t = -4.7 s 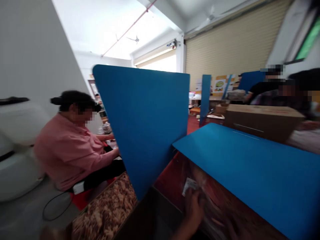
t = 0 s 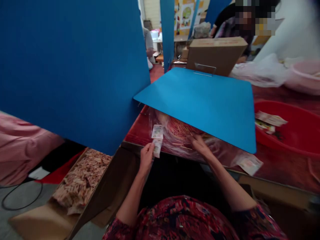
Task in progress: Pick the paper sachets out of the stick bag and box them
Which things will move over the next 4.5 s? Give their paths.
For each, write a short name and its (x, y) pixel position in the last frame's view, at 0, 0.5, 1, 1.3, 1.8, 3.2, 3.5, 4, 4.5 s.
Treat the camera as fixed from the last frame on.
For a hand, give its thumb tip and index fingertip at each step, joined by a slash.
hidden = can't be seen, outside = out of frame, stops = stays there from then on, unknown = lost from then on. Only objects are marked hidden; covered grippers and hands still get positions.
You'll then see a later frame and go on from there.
small printed sachet: (157, 147) (163, 146) (176, 139) (178, 137) (178, 143) (180, 130) (186, 138) (207, 151) (278, 166)
left hand: (154, 142)/(157, 146) (160, 143)/(161, 147) (172, 137)/(170, 136) (172, 137)/(171, 138) (173, 141)/(173, 140) (174, 135)/(174, 134) (178, 139)/(176, 136) (192, 152)/(191, 149) (181, 142)/(179, 143)
right hand: (188, 135)/(186, 137) (178, 133)/(176, 133) (186, 130)/(185, 133) (188, 136)/(185, 136) (191, 119)/(189, 124) (178, 136)/(179, 126) (186, 137)/(187, 140) (198, 147)/(195, 152) (267, 161)/(261, 165)

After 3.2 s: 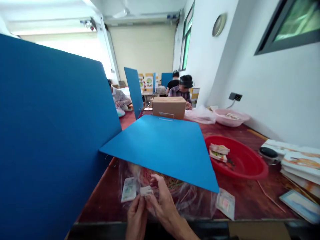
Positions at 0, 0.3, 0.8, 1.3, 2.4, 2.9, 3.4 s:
blue divider panel: (165, 147) (165, 147) (165, 147) (165, 147) (167, 141) (168, 117) (171, 117)
small printed sachet: (146, 193) (151, 198) (168, 206) (226, 208) (228, 202) stops
small printed sachet: (129, 189) (129, 189) (129, 189) (129, 189) (117, 185) (112, 175) (127, 147)
left hand: (146, 196)/(147, 192) (150, 200)/(150, 195) (169, 215)/(168, 209) (157, 201)/(156, 203) (117, 184)/(114, 187) (108, 177)/(108, 176) (125, 148)/(125, 148)
right hand: (150, 195)/(149, 181) (157, 196)/(159, 200) (172, 207)/(171, 215) (235, 200)/(234, 206) (172, 167)/(169, 170) (184, 117)/(182, 124) (192, 113)/(196, 116)

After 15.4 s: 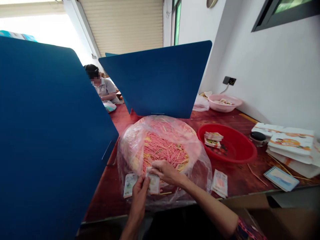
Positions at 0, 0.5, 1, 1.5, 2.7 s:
blue divider panel: (159, 81) (155, 118) (156, 125) (157, 130) (152, 130)
small printed sachet: (153, 181) (137, 186) (129, 200) (144, 192) (152, 205)
left hand: (150, 176)/(151, 176) (140, 186)/(141, 185) (128, 199)/(127, 198) (143, 191)/(144, 192) (150, 201)/(151, 206)
right hand: (150, 171)/(156, 175) (167, 125)/(168, 124) unknown

